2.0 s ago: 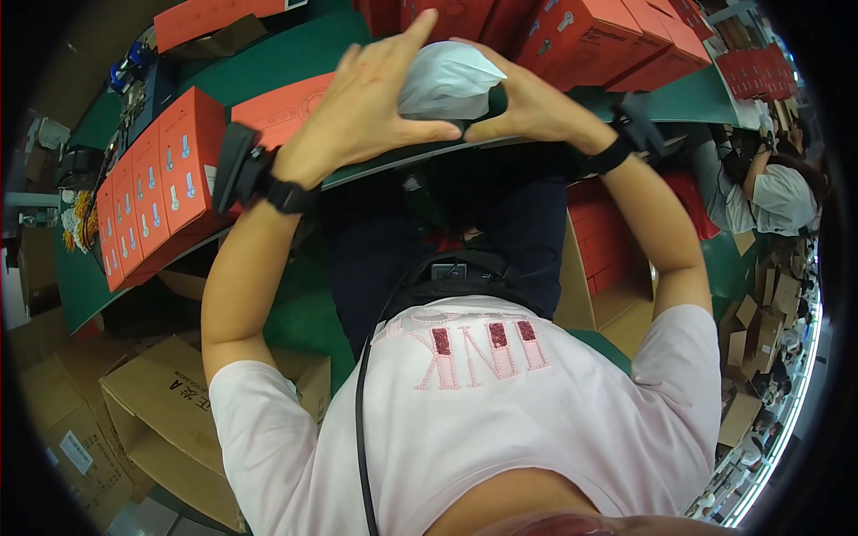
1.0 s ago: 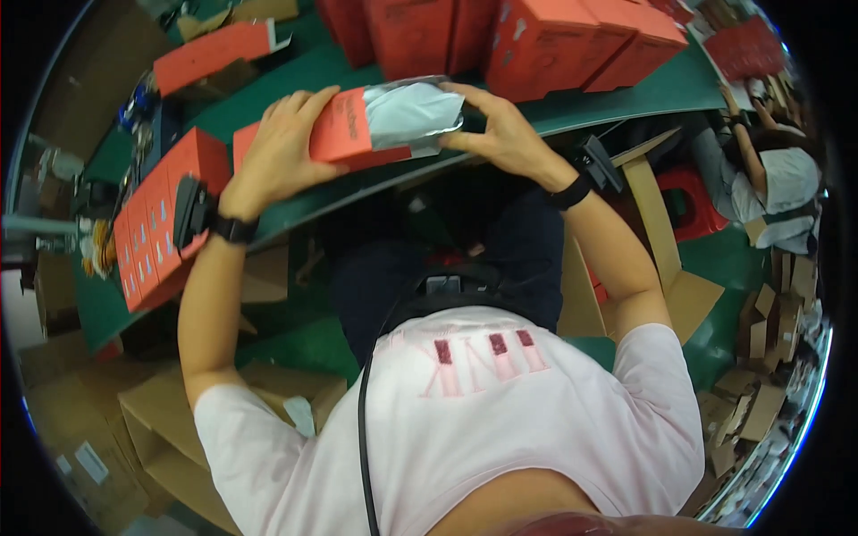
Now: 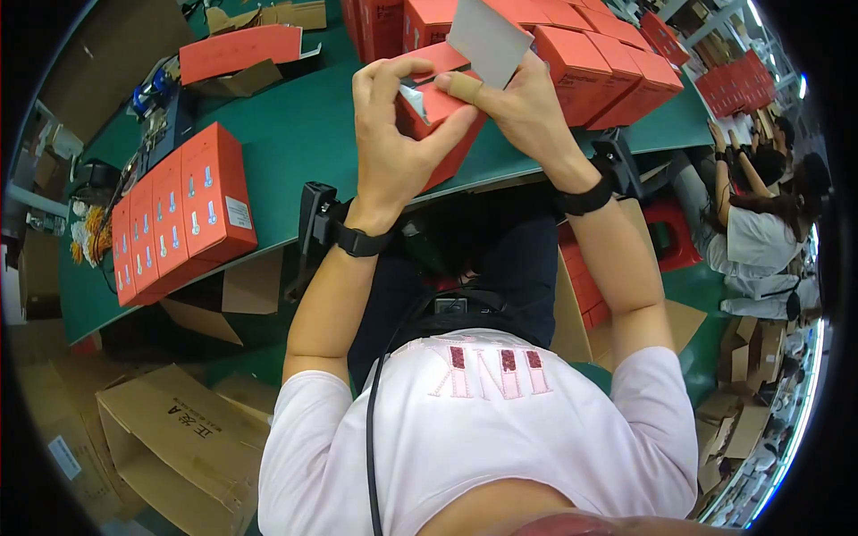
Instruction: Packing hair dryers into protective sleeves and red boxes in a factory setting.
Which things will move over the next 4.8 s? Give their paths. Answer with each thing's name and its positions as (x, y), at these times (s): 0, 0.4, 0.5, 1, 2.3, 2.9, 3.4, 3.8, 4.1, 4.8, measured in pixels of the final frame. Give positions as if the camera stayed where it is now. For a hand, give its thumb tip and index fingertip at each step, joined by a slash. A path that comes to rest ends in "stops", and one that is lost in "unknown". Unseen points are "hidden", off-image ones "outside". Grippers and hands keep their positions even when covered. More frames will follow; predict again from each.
red handheld fan box: (440, 118) (418, 107) (407, 96) (415, 74) (518, 89) stops
red handheld fan box: (217, 190) (217, 190) (217, 190) (217, 190) (217, 190) (240, 161) (278, 165) (326, 160) (369, 156) (396, 157)
left hand: (465, 116)/(418, 60) (469, 120)/(378, 68) (466, 115)/(381, 75) (447, 125)/(357, 81) (291, 243)/(257, 214) (282, 258)/(254, 213) (296, 210)/(267, 164) (274, 202)/(296, 116) (348, 188)/(345, 111) (373, 188)/(380, 112)
right hand: (440, 81)/(445, 40) (429, 93)/(402, 56) (422, 106)/(396, 73) (383, 133)/(360, 86) unknown

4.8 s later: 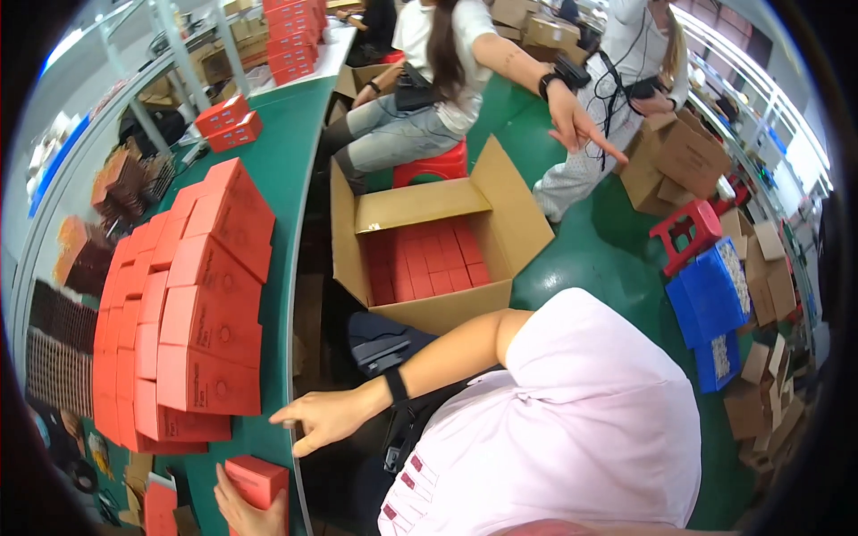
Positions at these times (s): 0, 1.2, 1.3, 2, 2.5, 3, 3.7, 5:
red handheld fan box: (255, 485) (267, 494) (270, 494) (263, 532) outside outside outside outside
gray handheld fan: hidden hidden hidden hidden hidden hidden (243, 482) (181, 526)
white protective sleeve: hidden hidden hidden hidden hidden hidden (243, 482) (181, 526)
left hand: (282, 492)/(223, 469) (308, 458)/(257, 439) (318, 460)/(266, 436) (303, 507)/(238, 493) (284, 496)/(222, 494) (287, 487)/(221, 486) (268, 506)/(209, 494) outside/(158, 522)
right hand: (299, 455)/(276, 421) (304, 459)/(266, 430) (307, 460)/(267, 426) (271, 435)/(238, 462) (258, 440)/(261, 453) (256, 454)/(225, 463) (233, 440)/(215, 434) (182, 479)/(140, 465)

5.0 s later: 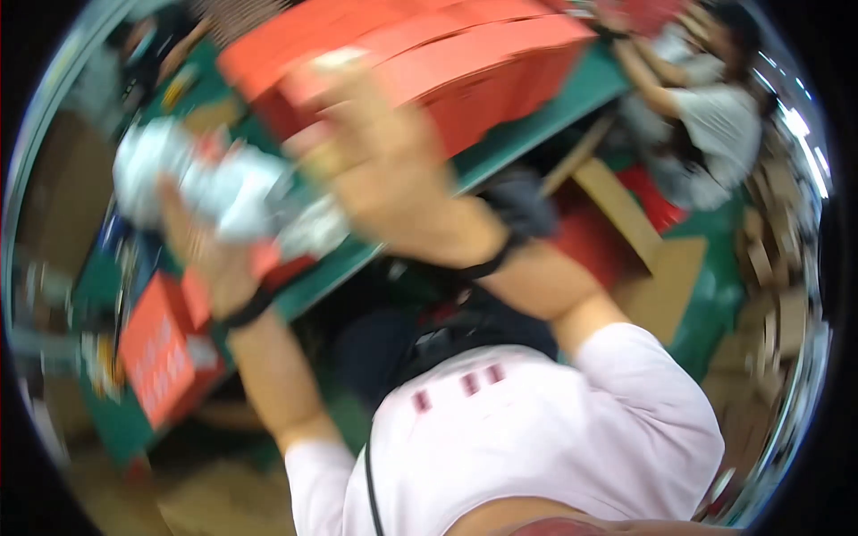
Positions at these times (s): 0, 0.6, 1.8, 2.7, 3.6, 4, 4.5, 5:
gray handheld fan: (208, 181) (332, 201) (395, 245) (378, 205) (378, 197) (391, 179) (399, 275) (315, 221)
white protective sleeve: (208, 181) (328, 198) (328, 208) (328, 201) (371, 194) (387, 175) (399, 275) (315, 221)
left hand: (164, 188)/(187, 157) (251, 172)/(273, 161) (262, 189)/(282, 164) (311, 209)/(318, 176) (358, 186)/(379, 166) (434, 253)/(426, 217) (359, 290)/(344, 245) (300, 272)/(263, 205)
right hand: (310, 143)/(297, 82) (364, 256)/(360, 226) (432, 274)/(399, 252) (415, 238)/(410, 183) (433, 233)/(440, 211) (451, 224)/(435, 225) (447, 301)/(377, 239) (334, 230)/(301, 207)

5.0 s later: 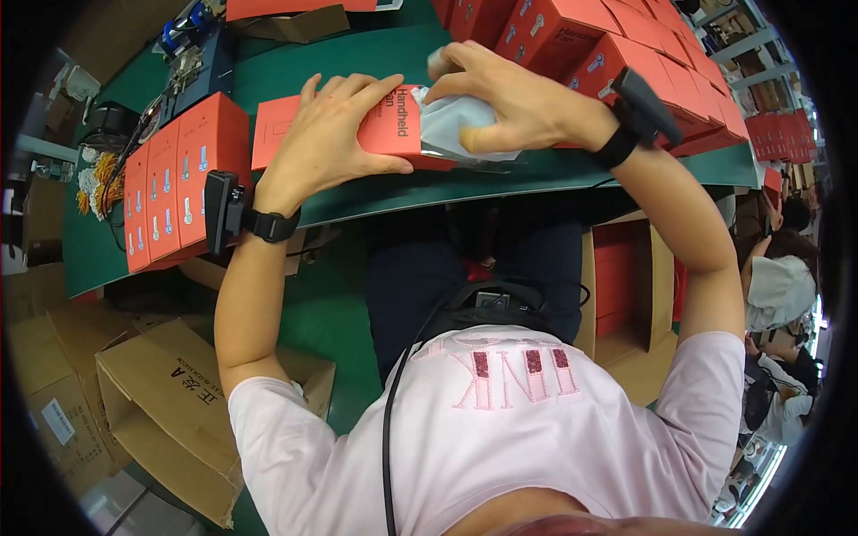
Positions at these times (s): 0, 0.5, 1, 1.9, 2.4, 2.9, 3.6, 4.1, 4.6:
red handheld fan box: (342, 131) (346, 117) (463, 97) (406, 60) (383, 37) (553, 87) (564, 110) stops
red handheld fan box: (212, 158) (212, 158) (212, 158) (212, 158) (212, 158) (212, 158) (212, 158) (214, 165) (253, 139)
clear plastic tray: (472, 141) (479, 122) (479, 63) hidden hidden hidden hidden hidden hidden
left hand: (401, 170)/(396, 78) (398, 153)/(393, 71) (492, 104)/(403, 4) (444, 115)/(368, 68) (401, 99)/(360, 66) (545, 145)/(497, 85) (279, 222)/(210, 211) (154, 246)/(130, 278) (219, 243)/(127, 293)
right hand: (473, 149)/(440, 103) (506, 167)/(511, 123) (529, 53)/outside (409, 130)/(392, 68) (367, 86)/(369, 45) (573, 103)/(549, 19) (538, 196)/(583, 87) (257, 229)/(195, 202) (295, 187)/(262, 125)

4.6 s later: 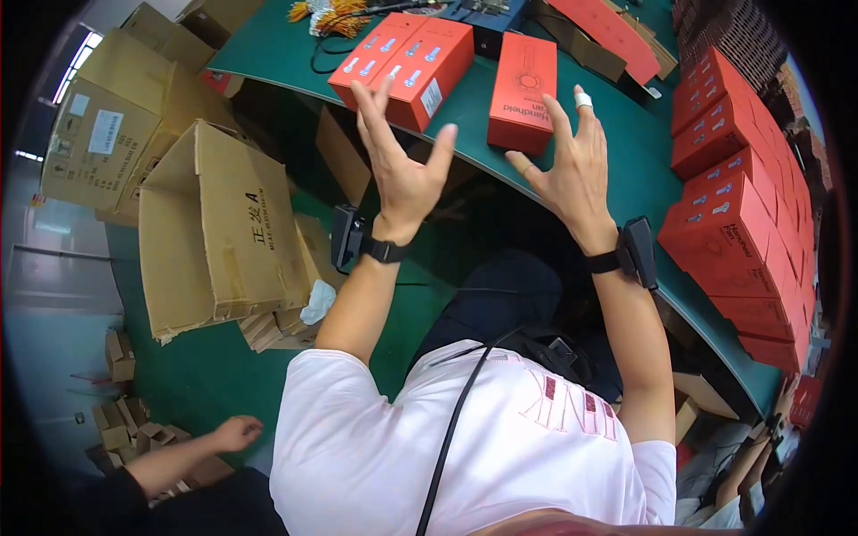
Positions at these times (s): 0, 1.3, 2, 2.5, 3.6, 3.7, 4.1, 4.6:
red handheld fan box: (523, 91) (620, 224) (629, 218) (600, 163) (540, 103) (540, 101) (593, 149) (560, 119)
clear plastic tray: hidden hidden (642, 242) (628, 201) (613, 192) (629, 179) stops
gray handheld fan: hidden hidden hidden hidden (602, 170) (629, 166) (630, 187) (630, 214)
white protective sleeve: hidden hidden hidden hidden (602, 170) (629, 166) (685, 106) (631, 213)
left hand: (450, 127)/(344, 81) (601, 241)/(662, 217) (600, 243)/(665, 217) (576, 212)/(645, 165) (585, 189)/(613, 144) (577, 192)/(613, 145) (692, 203)/(707, 128) (613, 121)/(641, 146)
right hand: (519, 148)/(546, 89) (628, 250)/(636, 216) (661, 285)/(693, 254) (621, 245)/(623, 205) (627, 167)/(630, 168) (646, 166)/(646, 161) (617, 60)/(637, 48) (609, 291)/(626, 242)

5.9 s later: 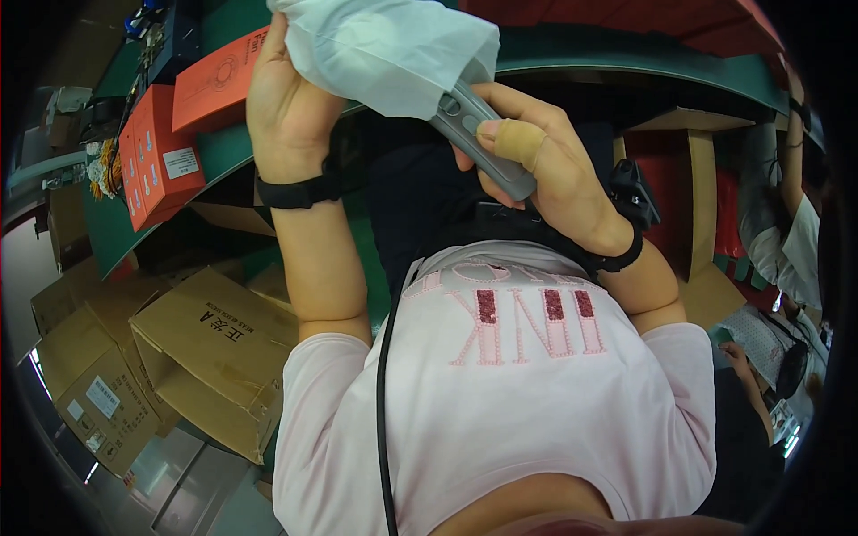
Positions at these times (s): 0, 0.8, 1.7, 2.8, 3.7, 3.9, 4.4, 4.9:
red handheld fan box: (221, 83) (221, 83) (221, 83) (221, 83) (227, 91) (233, 87) (221, 104) (223, 99)
clear plastic tray: (297, 63) (297, 63) (297, 63) (297, 63) (297, 63) (297, 63) (297, 63) (344, 47)
gray handheld fan: (453, 110) (440, 113) (395, 19) (330, 66) (385, 29) (380, 49) (343, 29) (320, 49)
white protective sleeve: (386, 51) (364, 61) (379, 11) (316, 59) (385, 29) (380, 49) (343, 29) (320, 49)
left hand: (267, 19)/outside (250, 14)/outside (359, 93)/(344, 3) (358, 65)/(367, 33) (290, 111)/(269, 9) (293, 100)/(282, 17) (288, 112)/(276, 34) (291, 109)/(278, 32)
right hand: (487, 131)/(440, 110) (482, 153)/(441, 129) (469, 80)/(458, 31) (473, 174)/(453, 112) (405, 58)/(362, 4) (398, 63)/(379, 32) (365, 44)/(360, 8) (345, 76)/(319, 27)

